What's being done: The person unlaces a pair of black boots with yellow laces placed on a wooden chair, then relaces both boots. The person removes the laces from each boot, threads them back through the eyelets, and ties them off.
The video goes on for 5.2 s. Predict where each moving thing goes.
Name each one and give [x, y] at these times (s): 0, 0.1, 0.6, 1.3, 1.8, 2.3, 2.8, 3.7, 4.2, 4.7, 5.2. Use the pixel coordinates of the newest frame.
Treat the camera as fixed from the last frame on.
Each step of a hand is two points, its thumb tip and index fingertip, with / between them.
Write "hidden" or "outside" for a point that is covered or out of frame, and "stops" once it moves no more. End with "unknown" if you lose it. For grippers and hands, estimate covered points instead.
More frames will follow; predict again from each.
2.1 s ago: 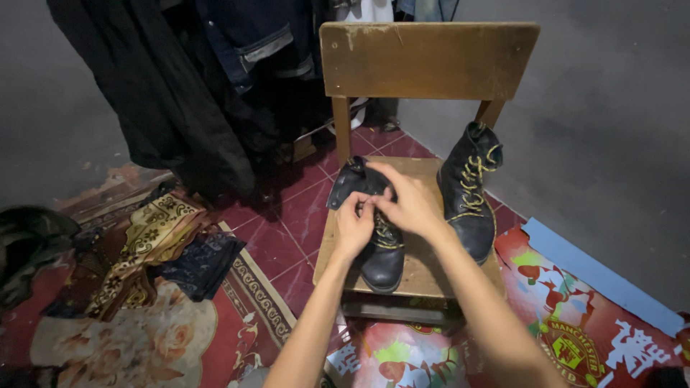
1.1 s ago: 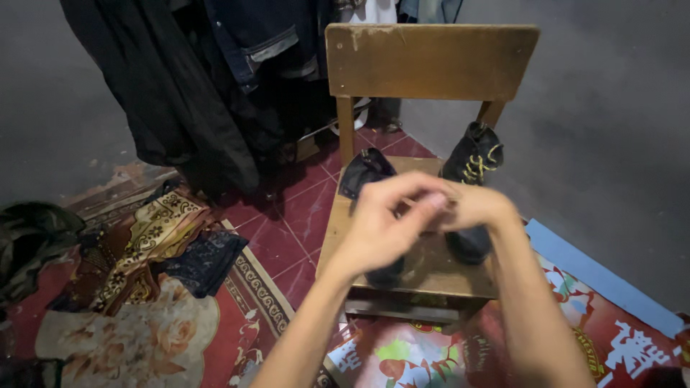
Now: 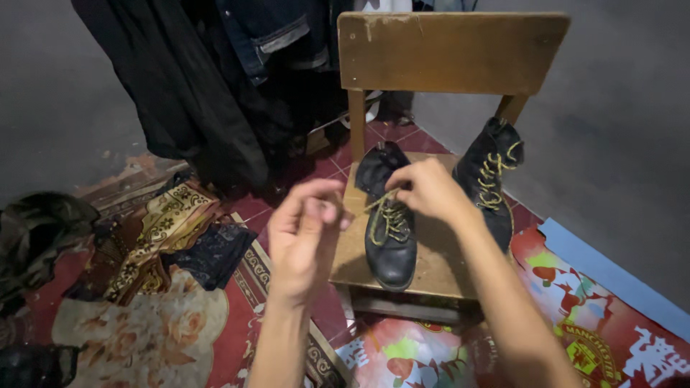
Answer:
yellow bootlace: [387, 213] [388, 207] [392, 204] [394, 212] [360, 218] [386, 224] [395, 216] [394, 216] [397, 209] [408, 202] [402, 218]
left hand: [315, 203]/[336, 190] [287, 202]/[305, 181] [407, 221]/[396, 207] [333, 215]/[363, 219] [288, 202]/[290, 186] [321, 192]/[329, 185] [387, 195]/[384, 190] [384, 193]/[382, 185] [368, 193]/[368, 187] [399, 150]/[404, 143] [410, 178]/[403, 168]
right hand: [400, 196]/[390, 186] [408, 189]/[399, 181] [397, 186]/[393, 187] [461, 131]/[464, 129] [370, 200]/[387, 183] [382, 193]/[390, 187] [399, 188]/[405, 192] [393, 192]/[392, 190] [464, 121]/[461, 117] [476, 127]/[474, 131] [451, 151]/[448, 142]

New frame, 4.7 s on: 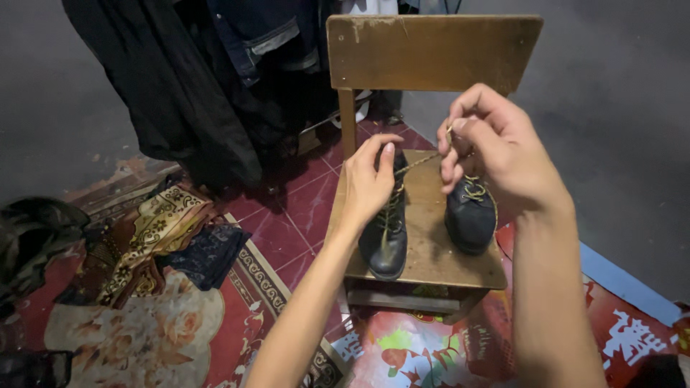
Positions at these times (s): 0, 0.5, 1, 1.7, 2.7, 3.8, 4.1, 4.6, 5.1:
yellow bootlace: [396, 194] [393, 212] [386, 208] [388, 208] [384, 193] [365, 202] [385, 204] [387, 212] [388, 212]
left hand: [388, 148]/[393, 140] [401, 176]/[395, 166] [385, 179]/[384, 174] [379, 180]/[381, 173] [370, 170]/[373, 170] [303, 193]/[312, 183] [304, 170]/[309, 160] [385, 189]/[382, 181] [381, 186]/[376, 180]
right hand: [457, 121]/[455, 125] [437, 147]/[434, 139] [394, 182]/[394, 175] [392, 181]/[398, 177] [393, 159]/[392, 154] [368, 199]/[376, 173] [392, 179]/[398, 170] [397, 176]/[395, 183] [392, 182]/[389, 185]

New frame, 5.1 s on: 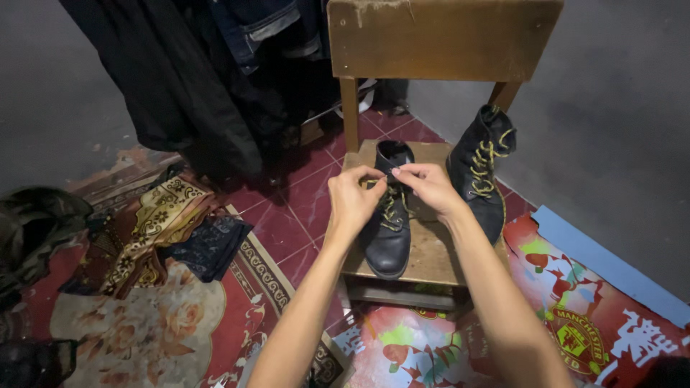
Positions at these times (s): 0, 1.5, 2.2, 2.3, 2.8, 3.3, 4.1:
black leather boot: [389, 213] [389, 212] [389, 204] [391, 203] [392, 193] stops
black leather boot: [478, 176] [478, 176] [478, 176] [478, 176] [483, 178] [441, 188] [441, 191]
yellow bootlace: [390, 205] [389, 202] [387, 183] [391, 184] [400, 180] stops
left hand: [384, 178]/[379, 171] [381, 175]/[376, 171] [395, 208]/[373, 183] [405, 216]/[376, 183] [407, 216]/[378, 176] [409, 214]/[389, 180] [367, 161]/[377, 206]
right hand: [396, 173]/[393, 176] [396, 171]/[390, 174] [473, 65]/[464, 75] [507, 23]/[498, 32] [462, 204]/[497, 175] [428, 206]/[448, 186] [525, 165]/[475, 212]

